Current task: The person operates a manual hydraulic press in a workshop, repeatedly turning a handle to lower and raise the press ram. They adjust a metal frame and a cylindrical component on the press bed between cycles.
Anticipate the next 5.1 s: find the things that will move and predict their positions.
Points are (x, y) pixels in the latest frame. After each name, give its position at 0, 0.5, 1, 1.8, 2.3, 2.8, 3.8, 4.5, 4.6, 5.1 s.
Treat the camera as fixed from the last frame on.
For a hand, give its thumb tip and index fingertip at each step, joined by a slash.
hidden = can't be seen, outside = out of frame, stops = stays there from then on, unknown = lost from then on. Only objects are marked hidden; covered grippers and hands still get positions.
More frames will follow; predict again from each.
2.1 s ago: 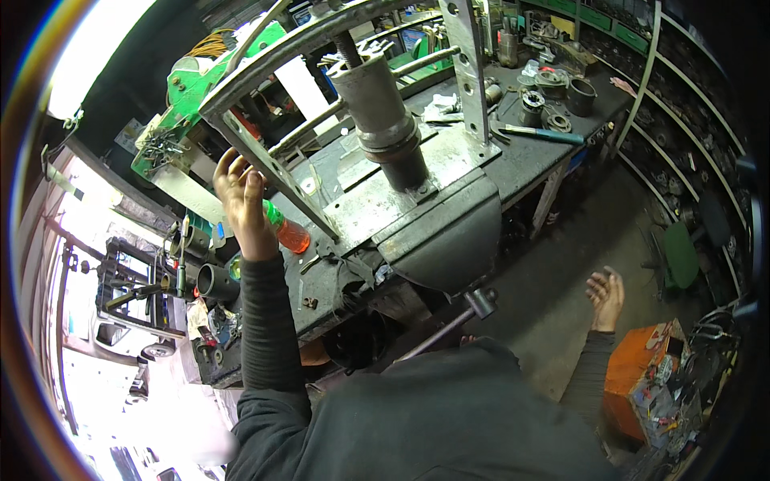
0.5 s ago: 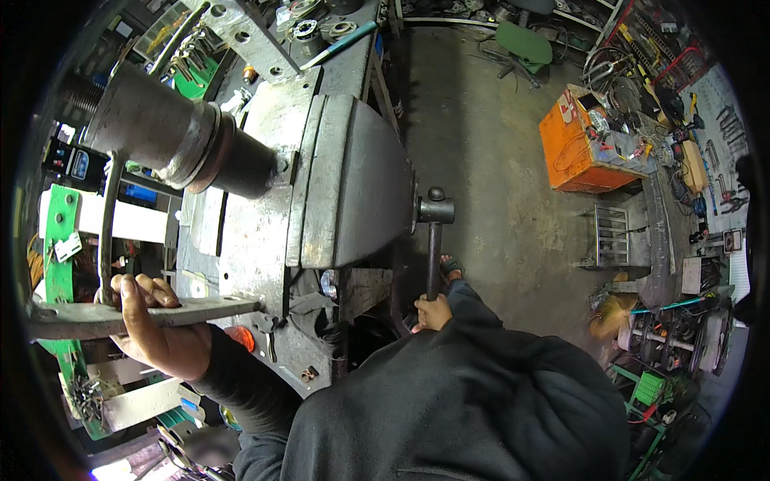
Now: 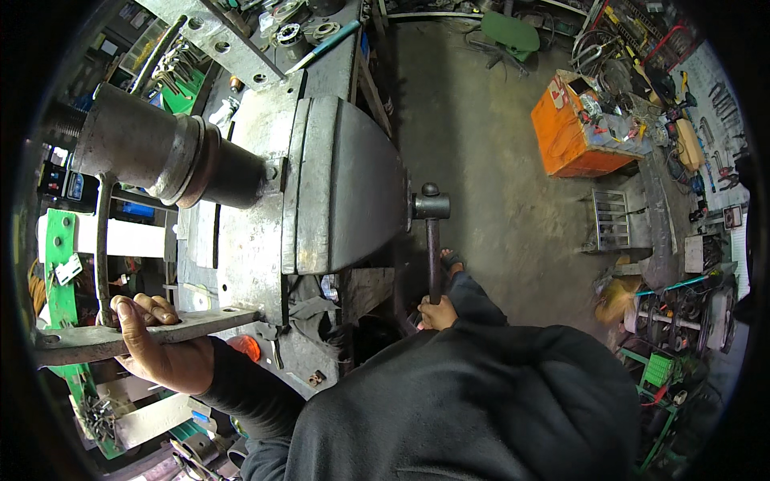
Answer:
steel screw press frame with cylinder: (142, 147) (145, 138) (139, 140) (145, 148) (167, 156) (163, 162) (177, 163) (174, 164) (173, 165) (177, 149)
steel vise handle bar: (434, 259) (433, 270) (435, 255) (428, 211) stops
left hand: (118, 309)/(127, 299) (132, 288)/(112, 278) (126, 294)/(111, 285) (133, 300)/(113, 299) (149, 315)/(125, 312) (148, 326)/(123, 316) (152, 321)/(133, 336) (156, 324)/(138, 335) (153, 323)/(137, 335) (146, 308)/(132, 318)
right hand: (417, 306)/(422, 310) (415, 292)/(419, 297) (413, 277)/(419, 278) (444, 225)/(443, 210) outside/(172, 22) outside/(160, 10) (205, 5)/outside outside outside/(178, 9) outside/(191, 28)

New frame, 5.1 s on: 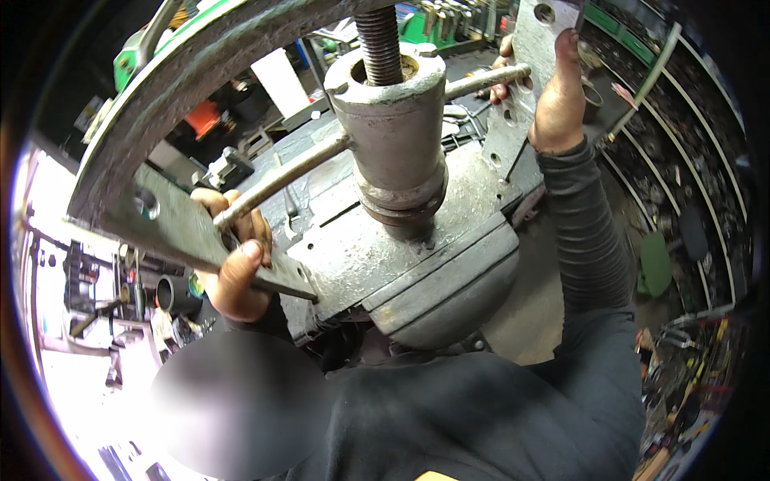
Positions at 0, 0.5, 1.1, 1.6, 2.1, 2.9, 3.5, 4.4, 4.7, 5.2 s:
steel screw press frame with cylinder: (391, 132) (419, 144) (417, 136) (415, 138) (407, 166) (419, 190) (399, 205) (410, 205) stops
left hand: (251, 245)/(225, 211) (226, 256)/(212, 209) (235, 262)/(209, 229) (233, 264)/(208, 230) (265, 271)/(245, 251) (286, 280)/(270, 262) (278, 265)/(261, 243) (339, 350)/(309, 351) (393, 404)/(367, 417) (442, 403)/(431, 409)
right hand: (581, 39)/(503, 50) (505, 39)/(485, 50) (504, 64)/(489, 50) (502, 67)/(491, 56) (488, 100)/(477, 88) (483, 130)/(478, 117) (492, 164)/(475, 135) (573, 190)/(558, 179) (522, 112)/(501, 104) (382, 91)/(350, 82)

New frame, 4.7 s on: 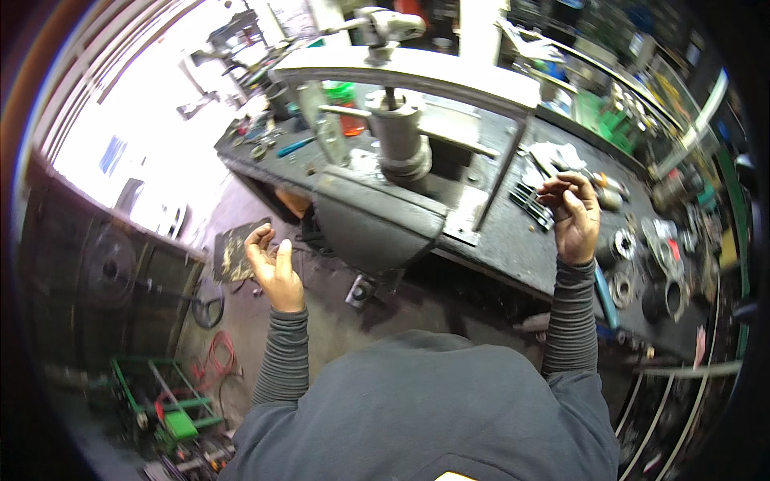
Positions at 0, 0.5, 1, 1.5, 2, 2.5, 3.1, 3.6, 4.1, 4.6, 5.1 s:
steel screw press frame with cylinder: (399, 135) (399, 135) (404, 146) (404, 139) (399, 137) (376, 143) (384, 142) (363, 93) (341, 79) (305, 73) (297, 61)
left hand: (286, 242)/(269, 226) (313, 307)/(304, 301) (356, 348)/(350, 347) (371, 349)/(366, 349) (371, 355)/(366, 356) (382, 358)/(378, 358) (357, 165)/(305, 141) (331, 42)/(332, 61) (313, 37)/(324, 56) (316, 26)/(320, 41) (306, 22)/(315, 39)
right hand: (573, 196)/(564, 176) (501, 98)/(490, 77) (382, 131)/(374, 94) (387, 102)/(375, 86) (402, 90)/(391, 89) (407, 92)/(397, 93) (430, 89)/(432, 94) (423, 54)/(428, 62) (395, 38)/(399, 48) (401, 29)/(404, 43) (392, 15)/(390, 27)

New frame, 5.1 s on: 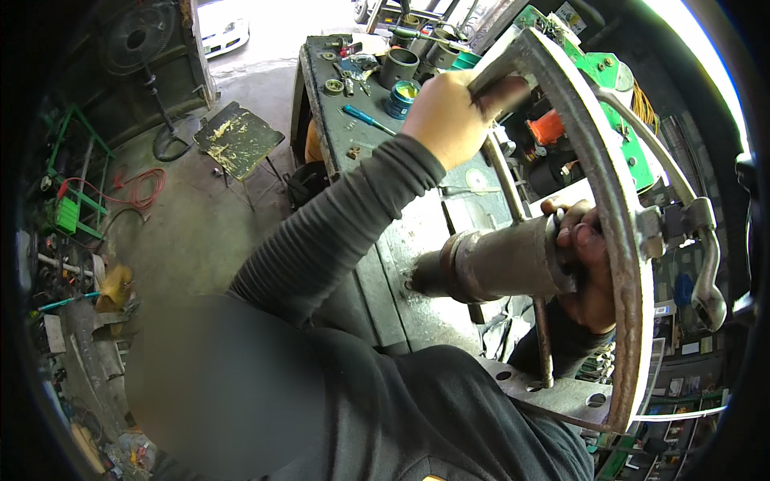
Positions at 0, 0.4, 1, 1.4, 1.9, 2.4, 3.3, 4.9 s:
steel vise handle bar: (294, 317) (294, 317) (294, 317) (300, 316) (285, 277) (281, 261) (284, 282) hidden
left hand: (523, 91)/(500, 100) (514, 92)/(490, 104) (351, 125)/(360, 110) (281, 296)/(301, 304) (283, 249)/(284, 257) (288, 238)/(285, 248) (278, 234)/(268, 230) (482, 115)/(468, 140)
right hand: (593, 240)/(574, 230) (577, 241)/(564, 220) (574, 236)/(574, 223) (583, 234)/(583, 220) (582, 233)/(581, 221) (579, 242)/(582, 227) (571, 236)/(575, 224) (577, 245)/(582, 224)

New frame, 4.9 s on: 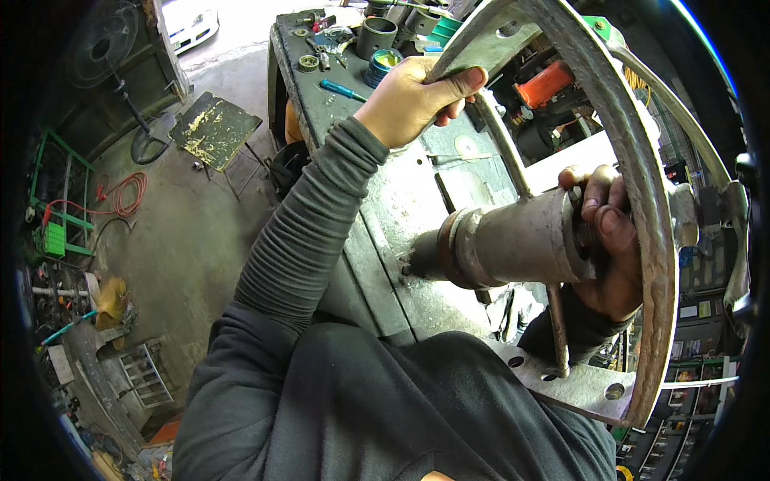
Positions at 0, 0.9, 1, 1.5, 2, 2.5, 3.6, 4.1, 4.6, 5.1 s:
steel screw press frame with cylinder: (523, 242) (528, 246) (529, 247) (522, 240) (521, 231) (506, 243) (513, 248) (523, 241) (534, 241) (538, 232)
steel vise handle bar: hidden (281, 270) (281, 264) (296, 313) (300, 312) (290, 306) (273, 319) hidden hidden hidden
left hand: (479, 73)/(463, 103) (269, 228)/(271, 229) (265, 218)/(267, 219) (291, 295)/(289, 288) (290, 289)/(289, 288) (284, 264)/(277, 266) (448, 137)/(447, 127) (457, 130)/(450, 117) (464, 120)/(452, 101) (460, 111)/(449, 93)
right hand: (604, 225)/(608, 201) (624, 221)/(625, 216) (623, 218)/(624, 214) (617, 215)/(618, 215) (609, 195)/(610, 191) (583, 209)/(592, 206) (587, 221)/(591, 217) (600, 212)/(601, 213) (619, 214)/(620, 206) (624, 197)/(619, 198)

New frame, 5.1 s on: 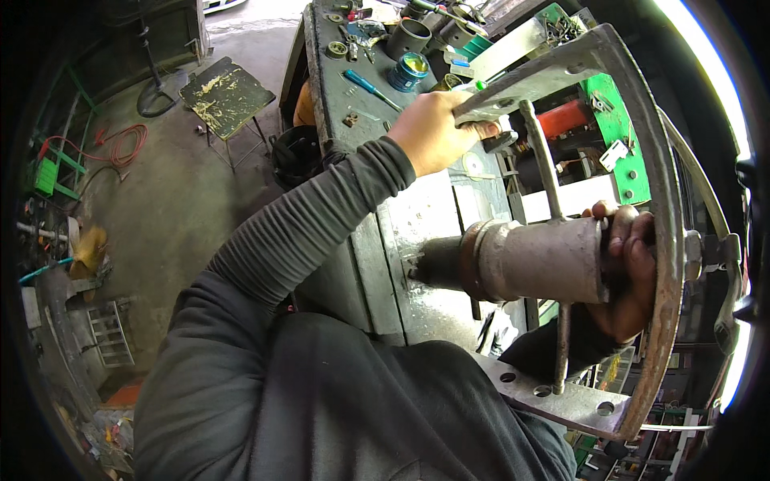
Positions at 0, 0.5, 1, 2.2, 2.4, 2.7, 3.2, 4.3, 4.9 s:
left hand: (490, 131)/(481, 112) (488, 135)/(477, 116) (492, 141)/(481, 116) (269, 220)/(268, 228) (268, 209)/(266, 217) (269, 210)/(268, 217) (262, 218)/(260, 223) (265, 211)/(270, 223) (250, 270)/(280, 282)
right hand: (630, 243)/(625, 243) (627, 241)/(622, 242) (622, 259)/(626, 264) (630, 252)/(627, 250) (625, 255)/(624, 252) (622, 252)/(626, 249) (618, 256)/(617, 244) (627, 254)/(624, 246) (624, 238)/(613, 217)

